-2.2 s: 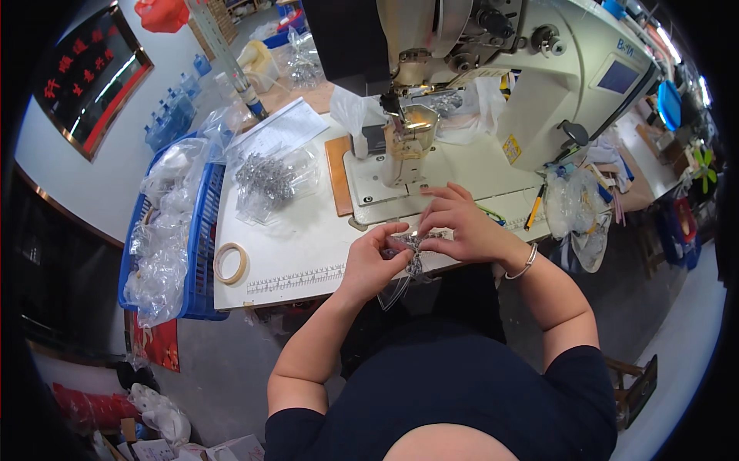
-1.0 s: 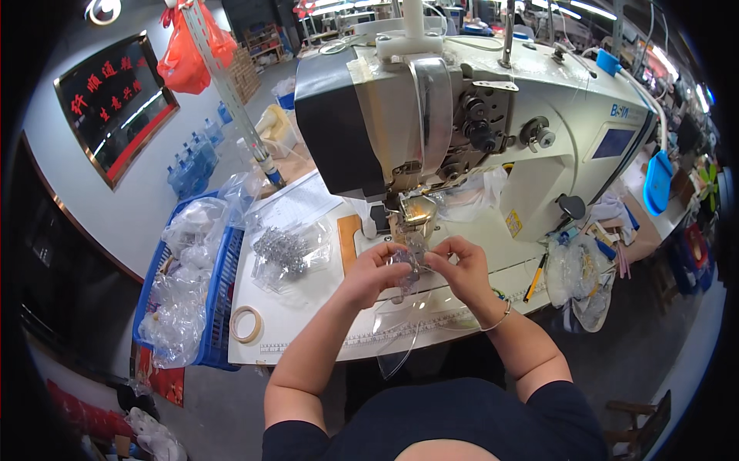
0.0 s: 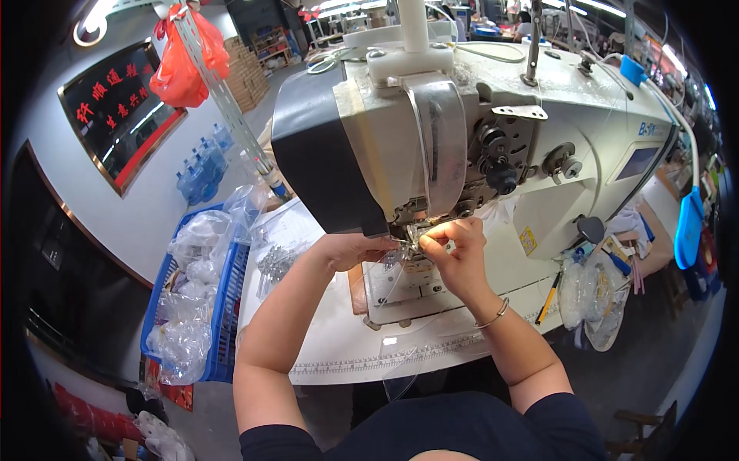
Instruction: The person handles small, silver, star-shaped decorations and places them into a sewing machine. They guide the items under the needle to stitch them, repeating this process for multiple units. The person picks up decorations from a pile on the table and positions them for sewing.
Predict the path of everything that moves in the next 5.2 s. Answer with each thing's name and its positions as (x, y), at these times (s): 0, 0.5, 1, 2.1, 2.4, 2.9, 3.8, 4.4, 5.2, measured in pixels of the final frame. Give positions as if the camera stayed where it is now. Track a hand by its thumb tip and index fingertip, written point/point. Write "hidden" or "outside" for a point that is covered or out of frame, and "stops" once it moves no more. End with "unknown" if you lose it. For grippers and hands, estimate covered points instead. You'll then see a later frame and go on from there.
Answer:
silver decoration on clear plastic strap: (401, 255) (400, 253) (401, 252) (405, 310) (386, 338) (398, 333) (395, 339) (407, 345) (405, 342)
left hand: (394, 244)/(397, 233) (391, 243)/(390, 231) (390, 244)/(391, 230) (404, 323)/(401, 302) (384, 341)/(388, 321) (406, 365)/(402, 317) (383, 345)/(375, 317) (384, 335)/(401, 316) (381, 333)/(400, 316)
right hand: (429, 242)/(434, 243) (429, 242)/(434, 241) (428, 238)/(432, 233) (421, 326)/(425, 324) (448, 317)/(434, 315) (415, 334)/(424, 313) (414, 334)/(424, 323) (399, 326)/(402, 315) (400, 319)/(406, 312)

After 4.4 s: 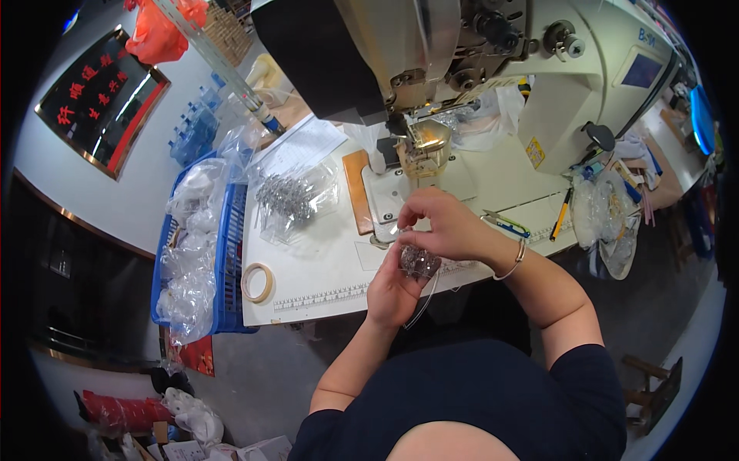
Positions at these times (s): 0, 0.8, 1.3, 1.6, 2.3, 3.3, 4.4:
silver decoration on clear plastic strap: (418, 260) (415, 258) (415, 259) (417, 263) (418, 258) (411, 259) (433, 244)
left hand: (392, 251)/(409, 230) (389, 251)/(407, 231) (414, 261)/(410, 232) (415, 262)/(408, 234) (409, 260)/(398, 231) (405, 259)/(395, 242) (431, 285)/(432, 269)
right hand: (408, 237)/(410, 225) (408, 230)/(414, 222) (406, 232)/(413, 225) (405, 232)/(412, 218) (411, 246)/(416, 243) (419, 245)/(421, 236) (457, 217)/(460, 220)

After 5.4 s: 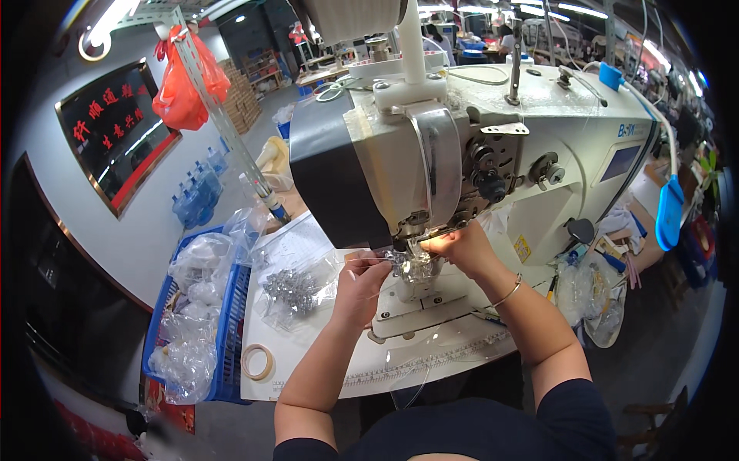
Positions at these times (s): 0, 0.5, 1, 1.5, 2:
left hand: (388, 265)/(380, 257) (390, 268)/(387, 253) (390, 256)/(391, 233) (379, 260)/(387, 255) (391, 257)/(394, 250)

